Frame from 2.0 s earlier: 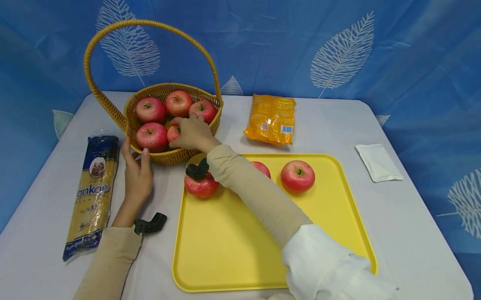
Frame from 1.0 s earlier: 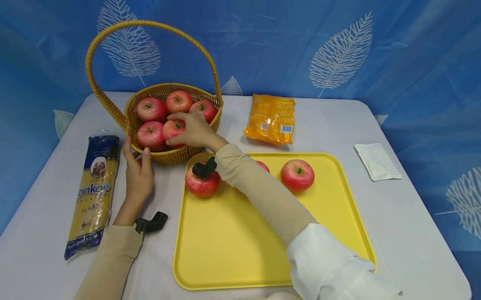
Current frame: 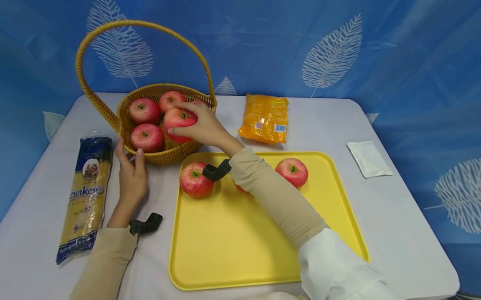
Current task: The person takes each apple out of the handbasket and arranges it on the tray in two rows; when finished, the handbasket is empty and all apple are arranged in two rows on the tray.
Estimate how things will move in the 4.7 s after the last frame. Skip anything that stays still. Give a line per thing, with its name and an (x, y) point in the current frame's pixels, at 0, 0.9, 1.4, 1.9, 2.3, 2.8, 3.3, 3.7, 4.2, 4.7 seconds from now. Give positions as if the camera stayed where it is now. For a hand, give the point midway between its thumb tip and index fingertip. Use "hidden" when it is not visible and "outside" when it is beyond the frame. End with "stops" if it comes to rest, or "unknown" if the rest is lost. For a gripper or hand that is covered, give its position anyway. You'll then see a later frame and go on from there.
red apple: (180, 124) (271, 124) (319, 144) (327, 163) (334, 177) stops
right hand: (170, 116) (265, 116) (316, 135) (322, 158) (331, 174) (329, 177) (330, 175) (332, 167) (318, 158) (278, 162)

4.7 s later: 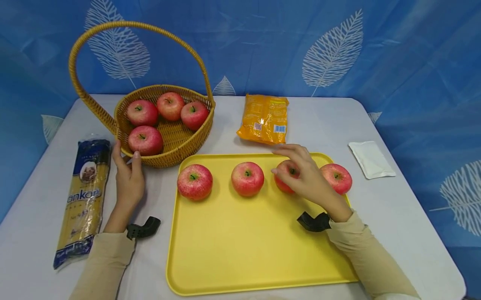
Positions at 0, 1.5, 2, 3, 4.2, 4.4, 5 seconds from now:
right hand: (275, 163) (147, 127) (141, 122) (139, 132) (134, 140) (134, 139) (131, 136)

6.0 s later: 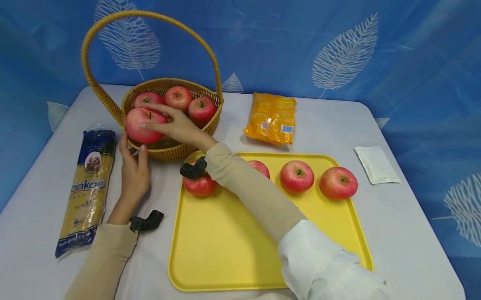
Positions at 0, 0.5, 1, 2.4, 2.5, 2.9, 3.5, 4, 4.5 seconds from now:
red apple: (145, 126) (151, 137) (155, 172) (195, 236) (195, 237) (194, 239) stops
right hand: (144, 113) (150, 129) (151, 172) (192, 247) (191, 248) (190, 250) (190, 250) (193, 249) (196, 245)

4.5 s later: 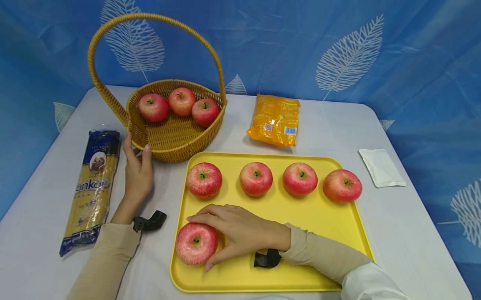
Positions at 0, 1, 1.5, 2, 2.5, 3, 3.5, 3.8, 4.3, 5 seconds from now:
red apple: (205, 112) (205, 112) (205, 112) (205, 112) (205, 112) (203, 113) (198, 117) (196, 118) (194, 119) (192, 123)
right hand: (199, 246) (230, 143) (216, 105) (197, 93) (192, 95) (196, 103) (193, 108) (188, 109) (184, 112) (184, 117)

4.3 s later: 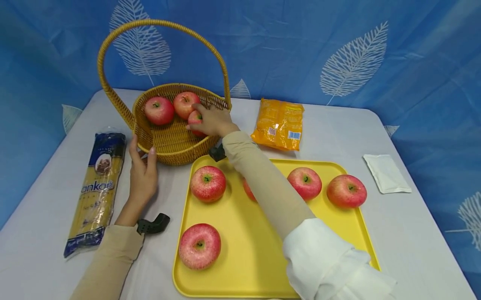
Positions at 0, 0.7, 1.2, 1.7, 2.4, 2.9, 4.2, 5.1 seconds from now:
red apple: (199, 122) (197, 126) (197, 126) (196, 121) (198, 116) (207, 114) (248, 214) (270, 241)
right hand: (189, 115) (189, 119) (188, 121) (187, 114) (191, 106) (203, 102) (238, 218) (260, 249)

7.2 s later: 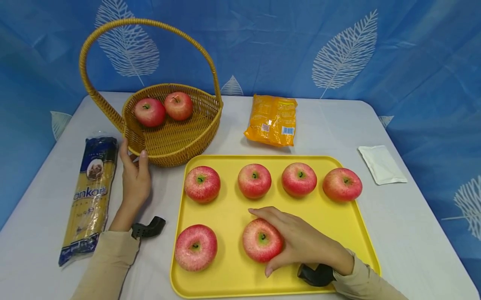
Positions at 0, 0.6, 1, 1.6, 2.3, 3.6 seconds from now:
right hand: (258, 242) (261, 223) (260, 202) (242, 160) (197, 125) (181, 89)

